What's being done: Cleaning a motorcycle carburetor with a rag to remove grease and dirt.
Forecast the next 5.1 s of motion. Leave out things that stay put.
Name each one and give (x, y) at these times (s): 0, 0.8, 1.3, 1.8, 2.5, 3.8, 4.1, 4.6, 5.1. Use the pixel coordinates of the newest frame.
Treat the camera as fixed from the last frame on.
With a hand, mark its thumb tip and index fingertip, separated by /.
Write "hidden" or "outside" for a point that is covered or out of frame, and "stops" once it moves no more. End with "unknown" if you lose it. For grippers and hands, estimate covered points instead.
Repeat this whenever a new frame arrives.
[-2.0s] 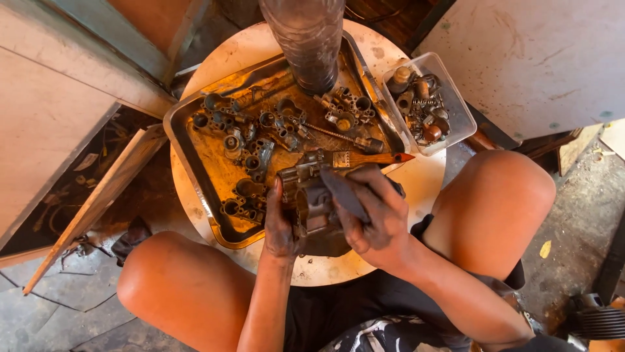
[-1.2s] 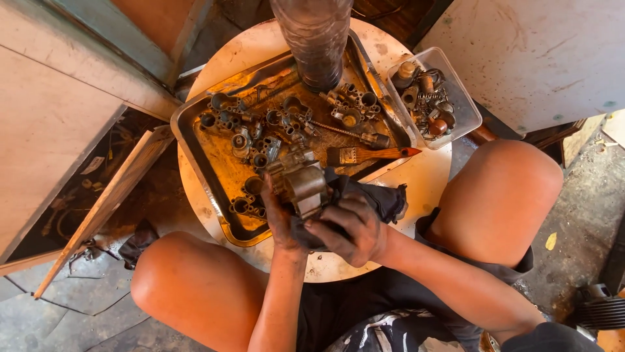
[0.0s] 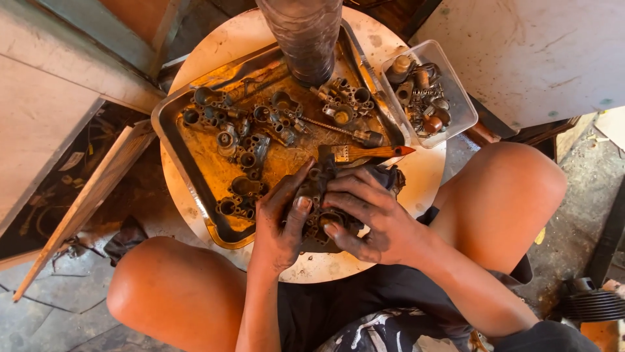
metal carburetor body: (320, 203) (309, 203) (321, 212) (306, 214) (320, 212) (289, 206) (298, 219) (291, 204) (305, 209)
dark greasy rag: (366, 184) (355, 184) (362, 202) (352, 192) (366, 194) (346, 209) (346, 201) (358, 197) (366, 179)
left hand: (300, 192)/(315, 155) (292, 190)/(301, 149) (294, 190)/(322, 158) (278, 199)/(323, 161) (317, 201)/(330, 179) (256, 195)/(281, 170) (277, 217)/(303, 202) (262, 195)/(283, 193) (261, 199)/(288, 175)
right hand: (329, 225)/(321, 201) (311, 249)/(314, 172) (362, 212)/(345, 203) (340, 236)/(332, 210) (356, 209)/(334, 194) (326, 265)/(312, 250) (348, 244)/(319, 185) (321, 220)/(316, 197) (347, 219)/(319, 176)

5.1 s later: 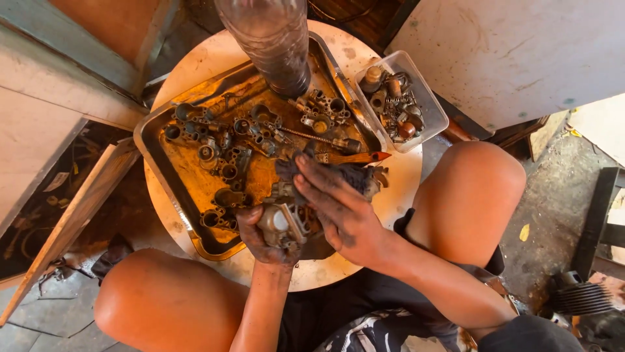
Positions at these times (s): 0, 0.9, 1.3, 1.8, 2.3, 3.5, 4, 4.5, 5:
metal carburetor body: (286, 215) (281, 199) (276, 202) (254, 208) (283, 217) (288, 206) (277, 191) (278, 191) (272, 192)
dark greasy rag: (337, 182) (338, 197) (328, 198) (329, 205) (310, 195) (332, 194) (321, 201) (335, 200) (329, 200)
left hand: (243, 207)/(269, 183) (254, 195)/(268, 166) (239, 178)/(275, 170) (205, 193)/(251, 172) (264, 193)/(288, 174) (265, 179)/(290, 173) (264, 175)/(285, 168) (257, 177)/(267, 177) (255, 178)/(264, 183)
right hand: (320, 220)/(294, 181) (316, 190)/(304, 200) (303, 254)/(285, 221) (321, 187)/(319, 191) (302, 214)/(271, 191) (306, 211)/(295, 204) (286, 244)/(270, 233) (294, 233)/(275, 214) (293, 236)/(279, 215)

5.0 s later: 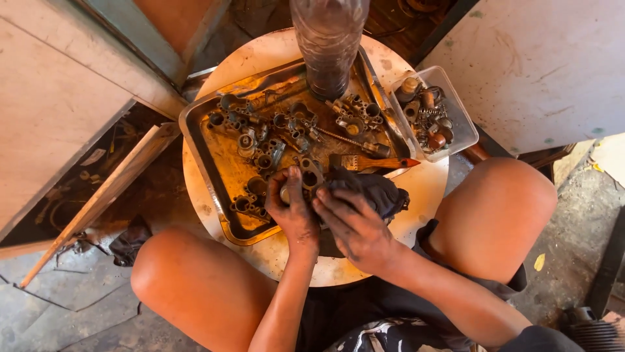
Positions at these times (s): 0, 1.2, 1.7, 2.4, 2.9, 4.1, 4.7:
metal carburetor body: (307, 184) (317, 190) (316, 190) (301, 184) (314, 194) (319, 193) (287, 189)
dark greasy rag: (366, 196) (365, 197) (352, 198) (361, 195) (369, 193) (374, 200) (364, 202)
left hand: (293, 168)/(299, 175) (303, 164)/(311, 173) (306, 162)/(311, 158) (276, 166)/(308, 160) (287, 173)/(314, 163) (304, 174)/(321, 162) (265, 181)/(293, 162)
right hand: (328, 225)/(316, 204) (339, 176)/(333, 172) (344, 196)/(334, 179) (336, 213)/(320, 207) (348, 231)/(327, 217) (339, 232)/(323, 209) (379, 264)/(373, 254)

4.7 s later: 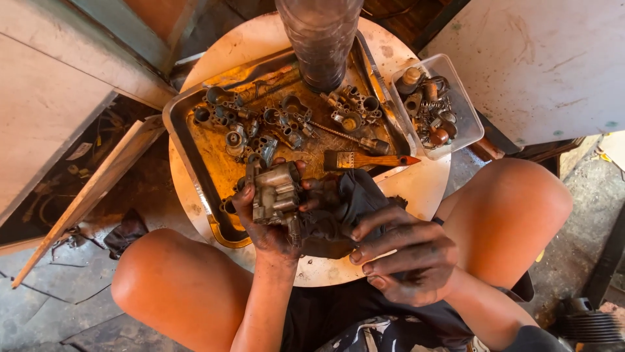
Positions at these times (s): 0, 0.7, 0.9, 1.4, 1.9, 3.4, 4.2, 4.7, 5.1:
metal carburetor body: (275, 195) (285, 192) (286, 191) (287, 188) (288, 188) (310, 190) (301, 196) (308, 186) (305, 185)
dark greasy rag: (352, 209) (352, 209) (352, 209) (352, 209) (352, 209) (356, 193) (366, 219) (347, 209) (337, 221)
left hand: (251, 188)/(281, 166) (261, 183)/(289, 161) (263, 182)/(290, 163) (264, 180)/(294, 160) (265, 179)/(292, 159) (304, 173)/(334, 159) (298, 158)/(325, 164) (284, 161)/(304, 171) (278, 174)/(299, 165)
right hand: (371, 282)/(364, 271) (408, 290)/(402, 294) (414, 290)/(409, 295) (462, 262)/(449, 255) (451, 258)/(451, 241) (353, 219)/(316, 198) (331, 237)/(311, 216) (327, 220)/(311, 206) (334, 221)/(315, 206)

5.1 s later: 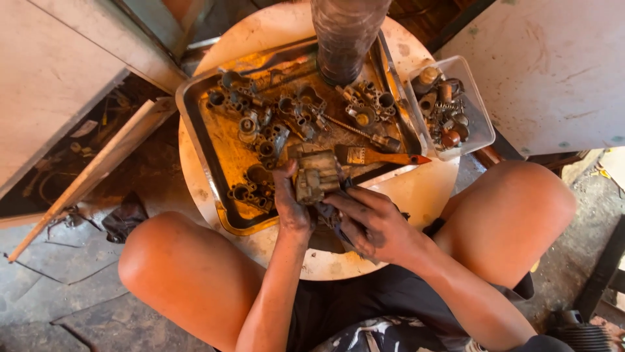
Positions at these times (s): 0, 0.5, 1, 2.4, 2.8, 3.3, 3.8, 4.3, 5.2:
metal carburetor body: (316, 178) (314, 178) (305, 176) (298, 184) (311, 179) (314, 184) (328, 195) (319, 188) (311, 167)
dark greasy rag: (348, 215) (348, 203) (358, 202) (339, 217) (348, 207) (363, 227) (365, 235) (371, 240) (352, 189)
left hand: (290, 165)/(312, 158) (293, 149)/(319, 159) (281, 148)/(292, 141) (275, 168)/(306, 161) (279, 164)/(316, 152) (285, 169)/(329, 160) (308, 163)/(351, 174) (303, 161)/(338, 163) (282, 157)/(313, 148)
right hand: (346, 215)/(328, 198) (341, 212)/(323, 193) (357, 196)/(358, 192) (343, 224)/(336, 225) (353, 210)/(340, 194) (344, 236)/(334, 228) (349, 228)/(337, 232) (356, 234)/(339, 220) (351, 188)/(345, 157)

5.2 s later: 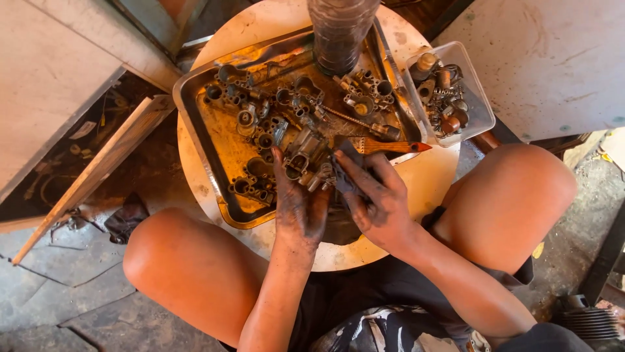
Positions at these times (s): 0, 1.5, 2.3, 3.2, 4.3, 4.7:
metal carburetor body: (309, 159) (331, 172) (323, 163) (318, 174) (341, 186) (341, 183)
dark greasy rag: (350, 178) (368, 172) (388, 177) (379, 175) (388, 189) (387, 179)
left hand: (279, 149)/(311, 141) (291, 148)/(325, 147) (316, 165)/(295, 139) (288, 170)/(322, 149) (318, 172)/(346, 170) (331, 175)/(347, 172)
right hand: (349, 177)/(342, 147) (352, 187)/(358, 153) (382, 164)/(384, 150) (382, 177)/(380, 159) (385, 176)/(376, 164) (375, 158)/(376, 159)

